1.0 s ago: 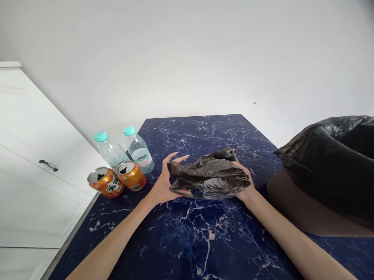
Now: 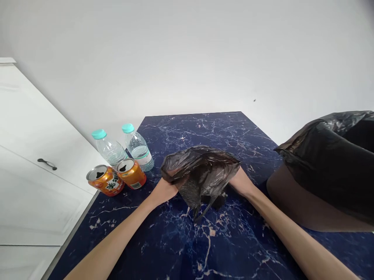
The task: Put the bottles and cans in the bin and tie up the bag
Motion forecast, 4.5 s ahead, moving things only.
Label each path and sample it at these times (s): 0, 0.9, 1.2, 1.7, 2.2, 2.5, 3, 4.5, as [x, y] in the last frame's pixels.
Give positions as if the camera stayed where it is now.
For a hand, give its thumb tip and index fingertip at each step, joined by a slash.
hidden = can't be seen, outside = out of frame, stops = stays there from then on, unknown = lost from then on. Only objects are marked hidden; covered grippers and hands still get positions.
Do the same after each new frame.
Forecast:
folded black plastic bag: [201, 174] [202, 177] [195, 180] [205, 183] [210, 183] [205, 184] [206, 178] [231, 157]
left hand: [189, 178]/[191, 169] [180, 166]/[177, 172] [179, 175]/[178, 181] [176, 178]/[172, 184] [186, 170]/[182, 166] [181, 171]/[181, 163] [198, 187]/[193, 167] [194, 183]/[188, 164]
right hand: [212, 174]/[210, 159] [223, 166]/[225, 150] [205, 199]/[201, 196] [167, 233]/[166, 240] [191, 177]/[190, 166] [184, 189]/[190, 166] [193, 179]/[197, 161] [206, 172]/[208, 160]

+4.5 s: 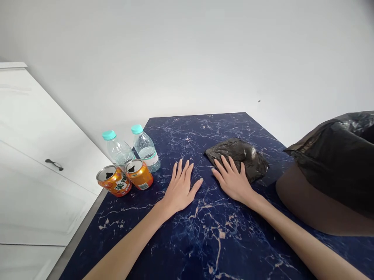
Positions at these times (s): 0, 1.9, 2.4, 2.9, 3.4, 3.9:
folded black plastic bag: [238, 158] [303, 157] stops
gray-brown waste bin: [333, 180] hidden hidden [234, 171] stops
black bin liner bag: [338, 156] hidden hidden [241, 162] [243, 167] [241, 166]
left hand: [201, 183]/[195, 164] [201, 183]/[196, 169] [201, 179]/[195, 166] [175, 158]/[188, 158] [184, 167]/[183, 160] [188, 166]/[194, 167]

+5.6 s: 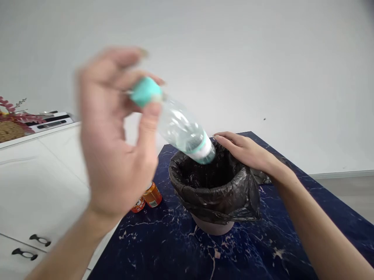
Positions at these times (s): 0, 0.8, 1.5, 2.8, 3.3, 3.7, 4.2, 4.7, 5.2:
clear bottle with teal cap: [178, 126] [210, 168] [196, 185] [196, 185] [196, 185] [196, 185] hidden hidden hidden
clear bottle with teal cap: [137, 174] [137, 174] [137, 174] [142, 136] [197, 161] [194, 168] [199, 171] [215, 176] [215, 176]
left hand: [158, 102]/[149, 64] [211, 153]/[217, 150] [187, 134]/[196, 141] [121, 136]/[95, 115] [195, 150]/[187, 127] [192, 157]/[193, 149] [200, 168]/[204, 160] [198, 177]/[214, 165] [158, 181]/[149, 169]
right hand: [215, 136]/[211, 138] [217, 132]/[208, 142] [215, 131]/[211, 135] [208, 144]/[205, 142] [209, 142]/[204, 144] [208, 143]/[204, 145] stops

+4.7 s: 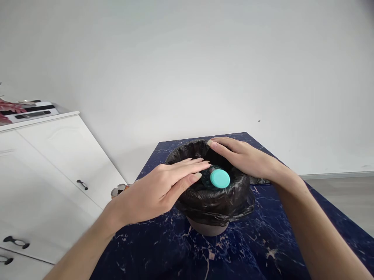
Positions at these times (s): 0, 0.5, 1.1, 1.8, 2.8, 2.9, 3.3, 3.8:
orange soda can: [149, 197] [149, 197] [145, 139] [190, 175] stops
orange soda can: [119, 192] [119, 192] [119, 192] [119, 192] [157, 139] [178, 140] [199, 158] [199, 158]
left hand: [199, 178]/[215, 165] [152, 180]/[143, 167] [146, 149]/[126, 124] [147, 148]/[145, 139] [167, 146]/[141, 113] [189, 149]/[172, 108] [182, 135]/[181, 125] [165, 159]/[179, 172]
right hand: [208, 143]/[204, 147] [208, 143]/[205, 146] [208, 144]/[205, 147] [209, 145]/[205, 148] [213, 134]/[207, 138] [217, 131]/[208, 135] [223, 128]/[215, 136] [223, 137]/[211, 152]

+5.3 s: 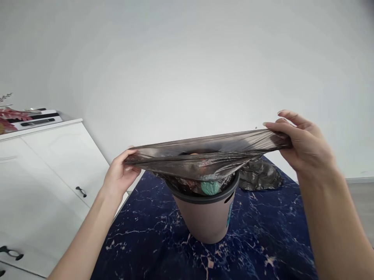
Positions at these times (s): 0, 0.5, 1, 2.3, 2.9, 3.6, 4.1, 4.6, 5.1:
black bin liner bag: [203, 163] [198, 164] [197, 164] [204, 166] [214, 166] [221, 170] [232, 190] [247, 164] [229, 182]
left hand: [137, 151]/[132, 148] [133, 167]/[138, 165] [158, 157]/[169, 150] [174, 136]/[181, 155] [200, 158]/[202, 169] [207, 123]/[208, 146] [250, 155]/[258, 170] [293, 189]/[271, 126] [237, 162]/[232, 163]

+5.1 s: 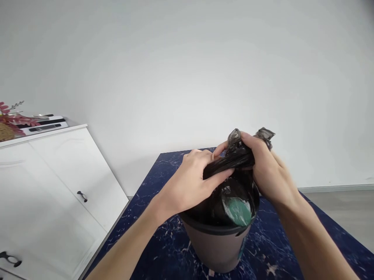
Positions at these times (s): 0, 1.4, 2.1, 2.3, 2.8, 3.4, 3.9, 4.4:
black bin liner bag: [228, 188] [220, 183] [227, 191] [220, 192] [217, 190] stops
left hand: [236, 169]/[231, 170] [213, 152]/[213, 156] [234, 174]/[236, 171] [222, 169]/[227, 178] [211, 161]/[213, 157] [220, 152]/[225, 161] [212, 150]/[207, 159] [191, 149]/[187, 155]
right hand: [238, 132]/[219, 142] [208, 169]/[209, 144] [226, 135]/[215, 152] [224, 144]/[223, 169] [239, 166]/[228, 159] [235, 158]/[225, 159] [224, 172]/[215, 159] [231, 177]/[228, 170]

